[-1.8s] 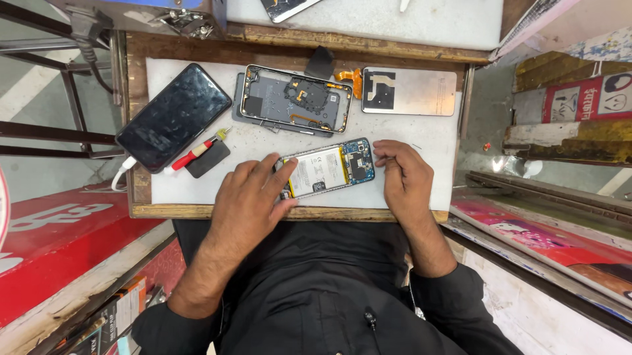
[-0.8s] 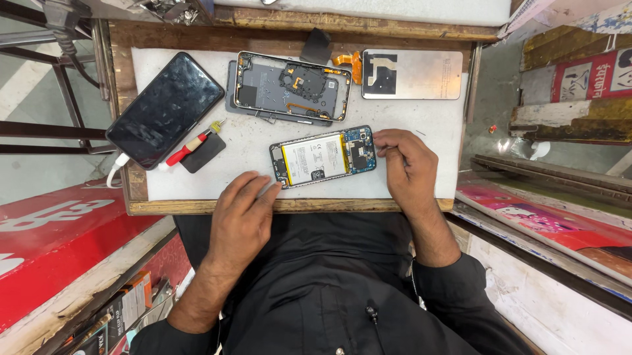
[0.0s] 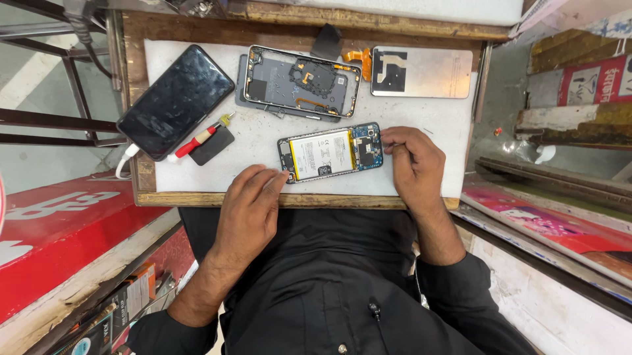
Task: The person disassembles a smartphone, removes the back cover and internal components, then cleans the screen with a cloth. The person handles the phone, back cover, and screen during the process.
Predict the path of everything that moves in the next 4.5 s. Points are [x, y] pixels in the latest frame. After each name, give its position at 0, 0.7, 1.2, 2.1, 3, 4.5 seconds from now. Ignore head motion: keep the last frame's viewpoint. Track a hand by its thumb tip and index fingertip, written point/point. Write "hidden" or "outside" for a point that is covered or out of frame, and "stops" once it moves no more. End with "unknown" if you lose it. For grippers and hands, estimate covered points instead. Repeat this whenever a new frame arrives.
left hand: [278, 196]/[285, 173] [269, 185]/[275, 166] stops
right hand: [400, 141]/[387, 137] [412, 139]/[405, 133] [401, 182]/[394, 143] [357, 194]/[364, 154] [404, 176]/[404, 143] [379, 189]/[381, 149]

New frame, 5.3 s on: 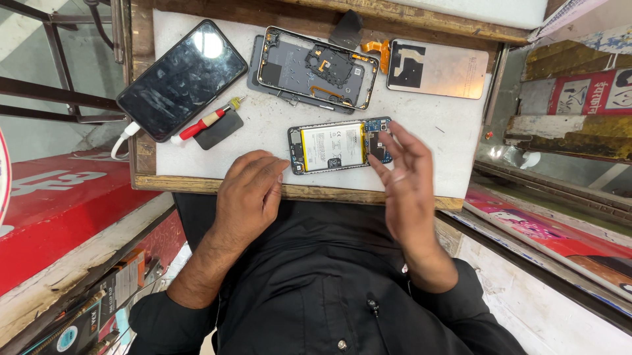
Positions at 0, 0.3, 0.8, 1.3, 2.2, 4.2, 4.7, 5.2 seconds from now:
black display panel with orange flex cable: hidden hidden hidden outside outside [439, 147] [433, 144] [414, 154]
clear spray bottle: hidden hidden hidden hidden hidden hidden [360, 52] outside
left hand: [280, 176]/[285, 161] [280, 176]/[284, 161] [281, 176]/[285, 161] [309, 122]/[310, 101] outside unknown
right hand: [394, 167]/[400, 131] [423, 155]/[418, 133] [368, 183]/[367, 160] [365, 176]/[364, 157] [392, 173]/[387, 164] [506, 103]/[424, 58] [493, 110]/[414, 72] [457, 131]/[387, 111]

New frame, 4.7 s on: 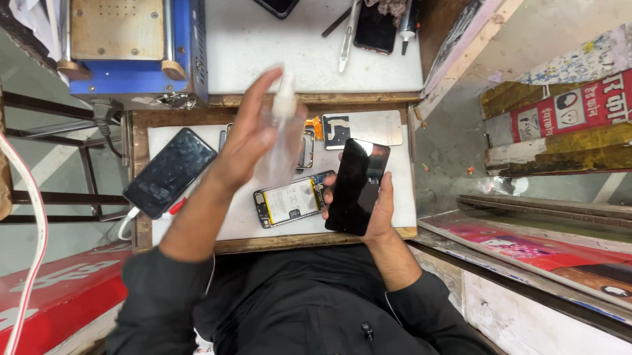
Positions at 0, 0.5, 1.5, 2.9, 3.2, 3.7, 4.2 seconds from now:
black display panel with orange flex cable: [357, 186] [347, 196] hidden hidden [206, 301] [193, 297] [227, 241]
clear spray bottle: [280, 133] [246, 32] [246, 59] stops
left hand: [284, 133]/[275, 56] [282, 15]/outside [192, 235]/[154, 234] [227, 241]/[208, 225] [227, 295]/[194, 270] [155, 315]/[220, 268] [196, 222]/[265, 217]
right hand: [394, 154]/[333, 138] [374, 173]/[325, 168] [368, 191]/[346, 188] [377, 206]/[355, 200] [366, 194]/[346, 171] [339, 204]/[332, 164] [351, 191]/[343, 164]

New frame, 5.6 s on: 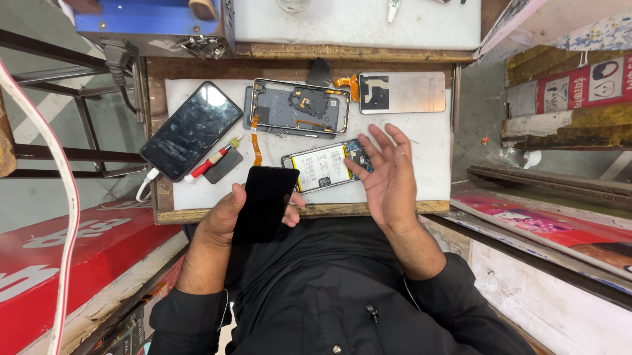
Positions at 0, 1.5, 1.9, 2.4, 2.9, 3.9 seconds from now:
black display panel with orange flex cable: [265, 205] [254, 177] stops
opened phone body with battery and circuit board: [325, 166] [325, 166] [325, 166] [325, 166] [325, 166] [339, 166]
left hand: [234, 182]/[298, 179] [289, 162]/[290, 141] [352, 178]/[358, 164] [335, 166]/[344, 156] [330, 172]/[342, 156] [329, 174]/[340, 156]
right hand: [398, 149]/[386, 128] [353, 171]/[351, 159] [367, 171]/[364, 154] [340, 192]/[344, 167] [363, 184]/[367, 155] [350, 190]/[356, 141]

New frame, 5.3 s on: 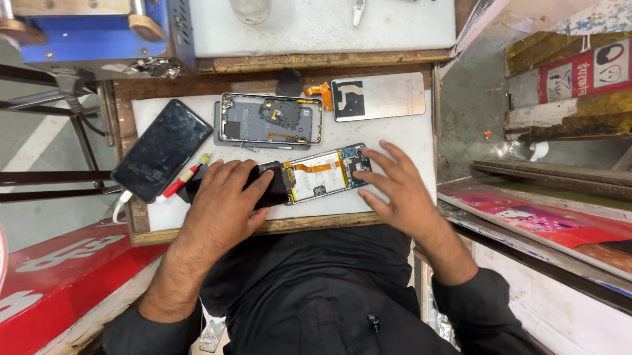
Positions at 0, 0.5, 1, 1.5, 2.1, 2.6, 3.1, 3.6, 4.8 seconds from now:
black display panel with orange flex cable: [247, 185] [268, 131] stops
white charging cable: [117, 208] [117, 208] [118, 205] [118, 201] [110, 207] [155, 219] [123, 226] [120, 230] [127, 226]
left hand: [265, 212]/[267, 172] [285, 166]/[312, 139] [157, 162]/[148, 152] [138, 196]/[119, 185] [127, 186]/[119, 177] [166, 219]/[153, 209] [267, 201]/[265, 191] [271, 196]/[268, 187] [272, 194]/[269, 188]

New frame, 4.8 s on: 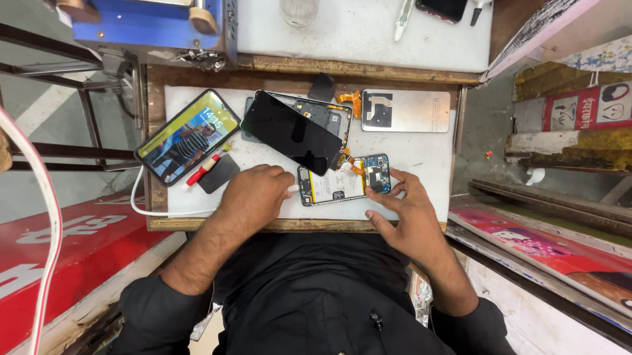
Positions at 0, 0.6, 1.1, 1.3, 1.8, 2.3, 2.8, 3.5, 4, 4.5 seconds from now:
black display panel with orange flex cable: [292, 132] [303, 136] [279, 161] [282, 159] [302, 130] [301, 138] [309, 144] stops
white charging cable: [168, 214] [155, 229] stops
opened phone body with battery and circuit board: [344, 180] [343, 179] [340, 179] [336, 192] stops
left hand: [288, 193]/[286, 186] [278, 135]/[304, 112] [264, 163]/[279, 138] [270, 167]/[286, 138] [279, 176]/[263, 137] [312, 193]/[296, 156] [313, 196]/[302, 158] [312, 199]/[300, 164] stops
right hand: [370, 214]/[370, 189] [380, 196]/[384, 174] [344, 198]/[339, 177] [331, 190]/[330, 153] [337, 168]/[332, 157] [340, 175]/[336, 159] [343, 180]/[340, 151] stops

